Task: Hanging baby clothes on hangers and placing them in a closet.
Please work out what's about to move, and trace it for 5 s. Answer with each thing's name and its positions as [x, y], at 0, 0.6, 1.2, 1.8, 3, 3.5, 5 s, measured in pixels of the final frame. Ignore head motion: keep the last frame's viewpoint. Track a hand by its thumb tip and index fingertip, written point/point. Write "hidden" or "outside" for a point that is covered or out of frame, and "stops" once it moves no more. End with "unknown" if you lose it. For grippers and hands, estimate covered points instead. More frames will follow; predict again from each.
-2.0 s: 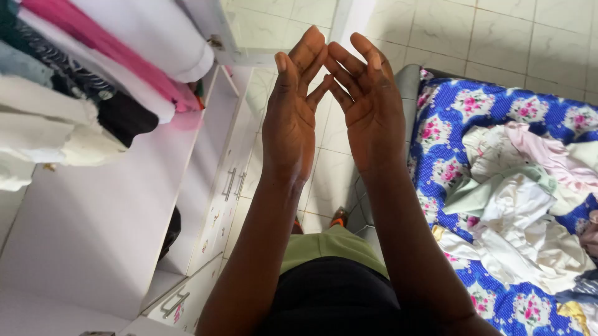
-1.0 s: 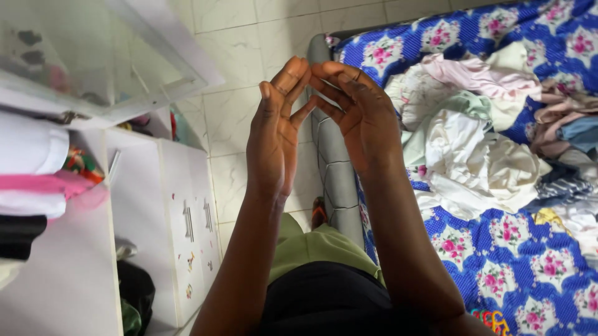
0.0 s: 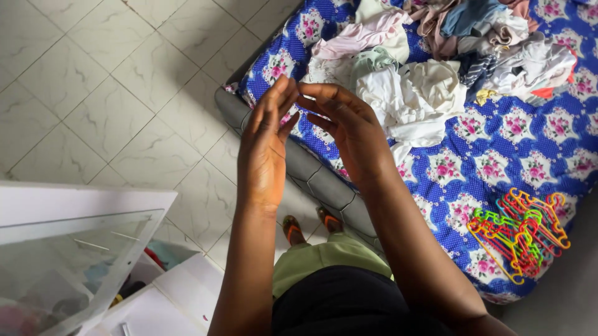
white long-sleeved baby garment with cream cuffs: [418, 129] [418, 129] [418, 129] [418, 129] [418, 129] [426, 121] [503, 182]
left hand: [268, 106]/[282, 78] [310, 111]/[324, 92] [401, 131]/[399, 122] [406, 134]/[408, 131] [378, 114]/[376, 119] [422, 108]/[421, 107] [499, 182]/[503, 174]
right hand: [328, 99]/[306, 89] [363, 114]/[342, 105] [423, 131]/[407, 124] [427, 141]/[415, 135] [403, 147]/[402, 147] [459, 133]/[448, 131] [524, 196]/[529, 189]

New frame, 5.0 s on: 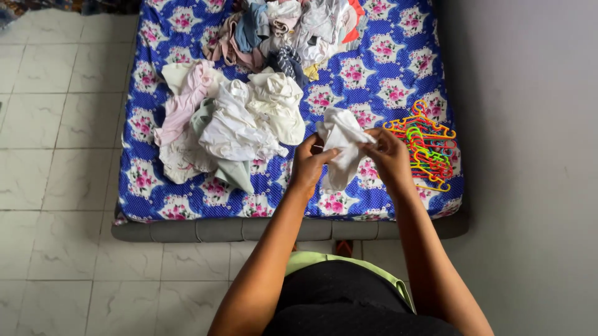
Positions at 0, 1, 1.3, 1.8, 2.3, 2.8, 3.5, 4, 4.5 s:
white long-sleeved baby garment with cream cuffs: [344, 145] [341, 137] [358, 156] [374, 180] [367, 189] [378, 179] [360, 174] [361, 172] [361, 154]
left hand: [335, 151]/[335, 141] [350, 154]/[350, 148] [359, 175]/[355, 166] [358, 169]/[351, 168] [367, 162]/[363, 164] [371, 178]/[359, 164] [348, 166]/[339, 154] [354, 161]/[356, 153] [368, 161]/[359, 144]
right hand: [362, 146]/[362, 136] [375, 131]/[351, 140] [379, 141]/[372, 142] [384, 145]/[374, 151] [381, 173]/[378, 162] [384, 175]/[378, 157] [368, 168]/[368, 155] [370, 159]/[365, 148] [368, 142]/[372, 133]

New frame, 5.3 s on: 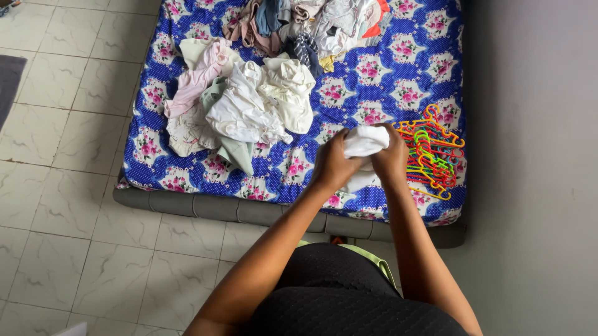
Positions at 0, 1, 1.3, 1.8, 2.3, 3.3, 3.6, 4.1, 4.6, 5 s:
white long-sleeved baby garment with cream cuffs: [364, 149] [358, 163] [343, 161] [368, 168] [361, 168] [338, 154] [336, 147] [349, 160] [355, 168] [355, 153]
left hand: [365, 155]/[353, 131] [352, 157]/[355, 141] [331, 156]/[331, 143] [371, 175]/[372, 153] [348, 160]/[353, 154] [347, 152]/[344, 140] [345, 157]/[346, 143] [336, 169]/[329, 159] [294, 168]/[284, 160] [326, 139]/[324, 126]
right hand: [371, 141]/[374, 126] [372, 156]/[377, 139] [352, 159]/[361, 148] [381, 149]/[382, 142] [375, 150]/[373, 145] [375, 142]/[375, 138] [370, 142]/[375, 139] [448, 124]/[437, 136] [511, 139]/[491, 146] [446, 140]/[456, 136]

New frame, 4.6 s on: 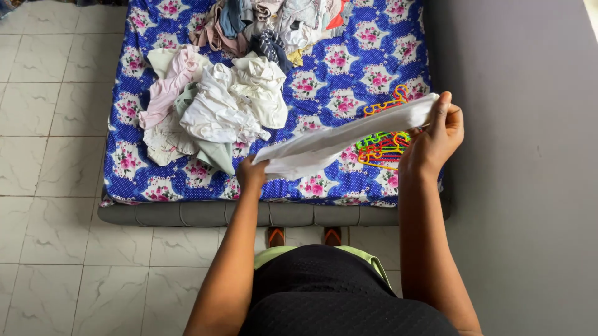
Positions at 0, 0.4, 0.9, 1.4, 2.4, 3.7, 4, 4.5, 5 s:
white long-sleeved baby garment with cream cuffs: [322, 149] [321, 135] [319, 131] [326, 129] [340, 146] [323, 151] [318, 163] [307, 144] [309, 133]
left hand: [269, 160]/[260, 155] [291, 125]/[288, 113] [297, 127]/[305, 102] [317, 132]/[301, 115] [339, 140]/[335, 130] [309, 142]/[306, 136] [310, 152]/[314, 140] [301, 136]/[305, 124] [279, 128]/[282, 124]
right hand: [451, 96]/[436, 107] [402, 110]/[411, 105] [330, 113]/[330, 102] [339, 120]/[339, 100] [344, 133]/[353, 127] [326, 149]/[325, 142] [333, 127]/[326, 132] [347, 114]/[336, 122] [393, 97]/[388, 100]

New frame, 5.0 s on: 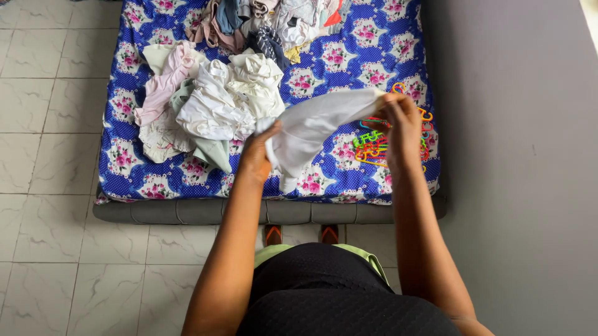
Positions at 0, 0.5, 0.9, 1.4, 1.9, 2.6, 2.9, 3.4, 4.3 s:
white long-sleeved baby garment with cream cuffs: [306, 131] [353, 130] [355, 97] [350, 138] [337, 123] [349, 122] [347, 119] [325, 120] [319, 110]
left hand: [277, 125]/[279, 122] [280, 113]/[279, 111] [338, 151]/[330, 129] [326, 115]/[331, 119] [333, 119]/[328, 103] [326, 137]/[321, 132] [325, 104]/[322, 105] [324, 99]/[324, 84] [286, 98]/[297, 77]
right hand: [391, 95]/[386, 98] [374, 70]/[375, 71] [447, 35]/[438, 39] [375, 81]/[370, 70] [352, 101]/[349, 101] [363, 93]/[358, 80] [360, 90]/[362, 81] [346, 98]/[348, 85] [370, 83]/[361, 74]

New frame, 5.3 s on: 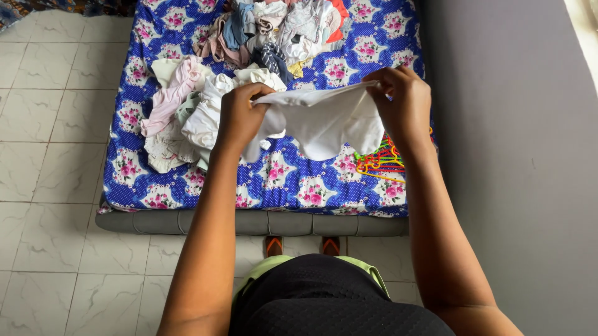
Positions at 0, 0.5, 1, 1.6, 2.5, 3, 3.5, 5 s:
white long-sleeved baby garment with cream cuffs: [320, 118] [324, 103] [334, 105] [358, 127] [338, 146] [336, 120] [324, 156] [330, 151]
left hand: [269, 102]/[273, 93] [272, 93]/[264, 93] [236, 103]/[236, 98] [337, 119]/[335, 105] [335, 98]/[338, 106] [315, 104]/[319, 114] [322, 114]/[330, 125] [318, 143]/[317, 144]
right hand: [371, 88]/[367, 77] [388, 74]/[390, 68] [412, 76]/[416, 70] [367, 86]/[365, 76] [338, 106]/[345, 100] [358, 96]/[353, 97] [326, 130]/[326, 126] [385, 171]/[384, 174]

